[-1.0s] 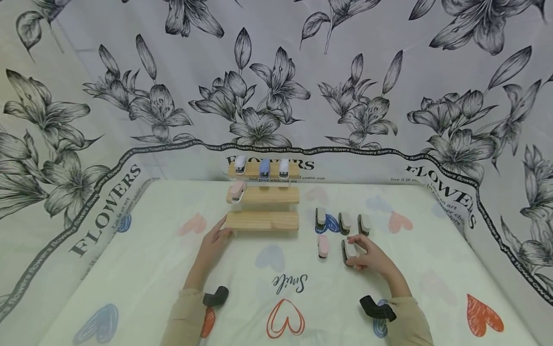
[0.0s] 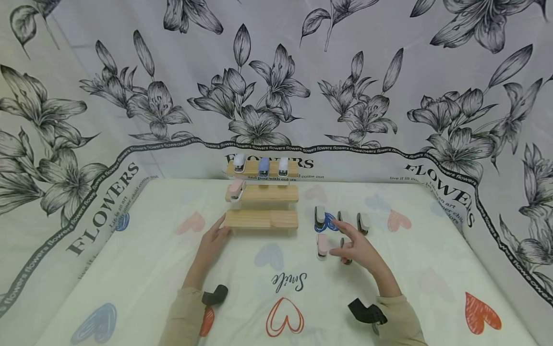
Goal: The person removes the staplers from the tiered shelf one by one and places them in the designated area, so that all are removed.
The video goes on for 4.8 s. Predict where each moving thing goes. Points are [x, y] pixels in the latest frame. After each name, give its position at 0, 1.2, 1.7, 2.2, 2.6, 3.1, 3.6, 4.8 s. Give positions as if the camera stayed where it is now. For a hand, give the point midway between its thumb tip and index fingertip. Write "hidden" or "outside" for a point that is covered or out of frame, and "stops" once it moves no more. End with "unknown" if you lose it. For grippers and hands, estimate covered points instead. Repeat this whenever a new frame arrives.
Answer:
pink stapler: [236, 189] [236, 189] [236, 188] [247, 196] [281, 213] [310, 226] [337, 230] [361, 243]
right hand: [326, 237] [240, 189] [230, 186] [241, 197] [274, 212] [304, 224] [331, 230] [355, 242]

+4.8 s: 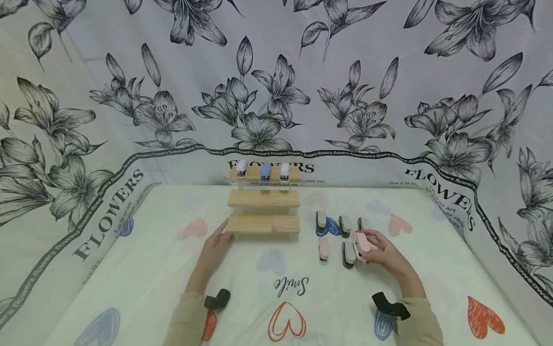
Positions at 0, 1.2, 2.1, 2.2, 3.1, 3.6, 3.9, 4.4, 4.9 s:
pink stapler: [362, 245] [370, 253] stops
white stapler: [284, 172] [284, 172] [284, 172] [284, 172] [284, 172] [284, 170] [285, 173] [295, 188] [308, 210]
right hand: [357, 244] [365, 254] [356, 223] [347, 212] [287, 165] [280, 167] [280, 171] [290, 184] [303, 206]

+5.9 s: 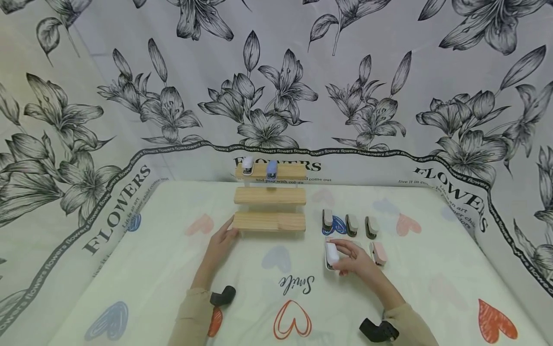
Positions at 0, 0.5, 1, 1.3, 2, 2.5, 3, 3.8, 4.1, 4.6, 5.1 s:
white stapler: [331, 255] [333, 270] [332, 279] stops
right hand: [326, 254] [328, 270] [327, 279] [327, 280] [327, 279] [336, 257] [317, 200] [274, 168] [268, 166] [266, 168] [266, 175]

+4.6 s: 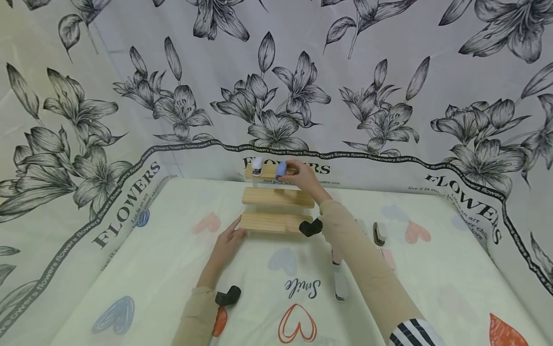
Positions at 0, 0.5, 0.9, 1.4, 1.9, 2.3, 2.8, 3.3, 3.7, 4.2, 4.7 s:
blue stapler: [281, 170] [280, 177] [285, 187] [297, 204] [308, 225] [327, 239] [339, 257] [356, 267] [365, 281] [367, 287] [369, 290]
right hand: [276, 169] [276, 176] [280, 184] [293, 201] [305, 224] [322, 238] [335, 258] [353, 268] [362, 282] [364, 287] [366, 291]

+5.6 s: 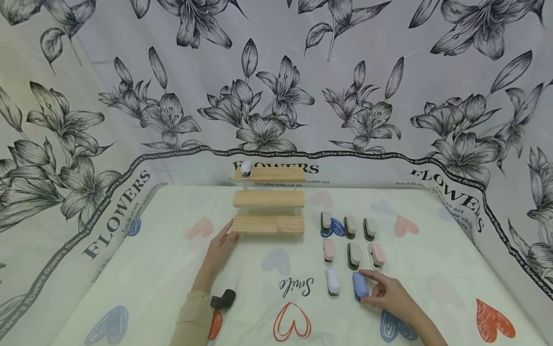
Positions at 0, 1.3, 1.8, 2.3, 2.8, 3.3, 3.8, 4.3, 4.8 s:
white stapler: [246, 169] [246, 169] [246, 169] [246, 169] [245, 168] [250, 173] [255, 176] [260, 182] [275, 206]
right hand: [355, 287] [273, 191] [261, 174] [245, 172] [232, 168] [238, 169] [244, 172] [251, 178] [268, 203]

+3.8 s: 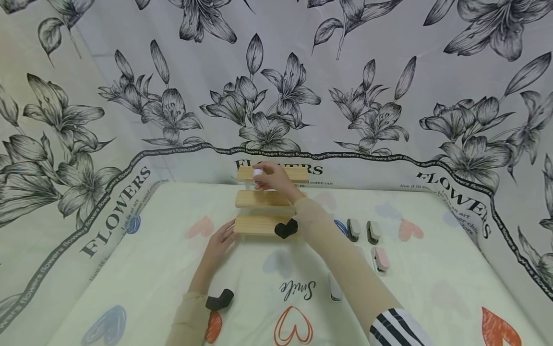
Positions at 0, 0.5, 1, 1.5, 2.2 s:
white stapler: [258, 176] [263, 182] [278, 207] [309, 244] [357, 275]
right hand: [247, 172] [254, 178] [271, 204] [303, 242] [350, 273]

